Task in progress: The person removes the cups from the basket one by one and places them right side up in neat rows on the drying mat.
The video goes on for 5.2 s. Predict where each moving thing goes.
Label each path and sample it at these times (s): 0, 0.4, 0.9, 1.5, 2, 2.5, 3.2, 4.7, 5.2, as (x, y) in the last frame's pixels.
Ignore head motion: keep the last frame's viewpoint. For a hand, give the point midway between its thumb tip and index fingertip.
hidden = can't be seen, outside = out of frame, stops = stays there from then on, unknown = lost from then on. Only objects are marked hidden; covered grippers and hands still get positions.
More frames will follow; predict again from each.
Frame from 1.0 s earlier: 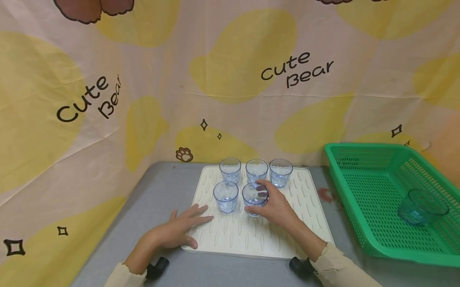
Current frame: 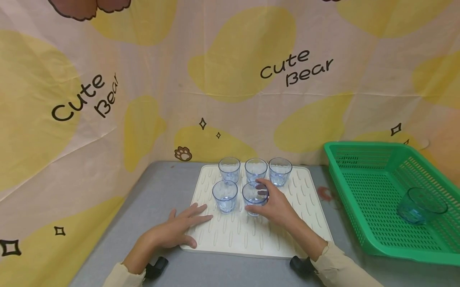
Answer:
clear blue cup: (421, 206) (421, 206) (421, 206) (421, 206) (421, 206) (421, 206) (421, 206) (414, 210) (413, 211)
right hand: (248, 194) (251, 194) (269, 195) (297, 204) (320, 206) (355, 202) (397, 194) (411, 197) unknown

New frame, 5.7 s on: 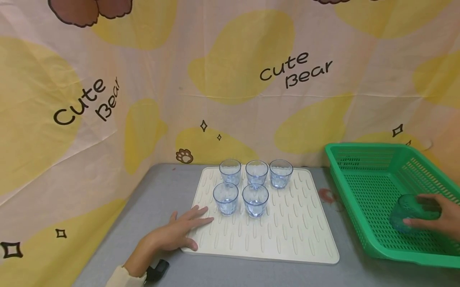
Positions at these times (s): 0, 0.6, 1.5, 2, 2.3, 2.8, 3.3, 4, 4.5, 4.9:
clear blue cup: (414, 214) (421, 208) (420, 208) (420, 206) (417, 204) (413, 202) (404, 200) (391, 203) (372, 205) (359, 206)
right hand: (413, 206) (413, 196) (409, 201) (411, 200) (408, 194) (405, 191) (399, 192) (384, 196) (368, 199) (353, 200)

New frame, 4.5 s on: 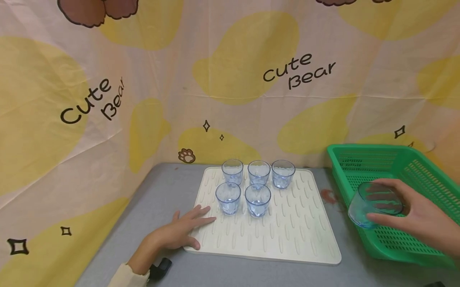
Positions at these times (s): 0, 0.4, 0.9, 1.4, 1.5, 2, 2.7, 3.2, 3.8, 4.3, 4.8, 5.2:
clear blue cup: (374, 205) (361, 206) (343, 209) (326, 214) (323, 215) (314, 215) (302, 209) (295, 204) (289, 201) stops
right hand: (370, 200) (356, 201) (336, 205) (318, 210) (315, 210) (306, 211) (295, 205) (288, 199) (282, 195) (281, 195) (285, 193) (293, 189)

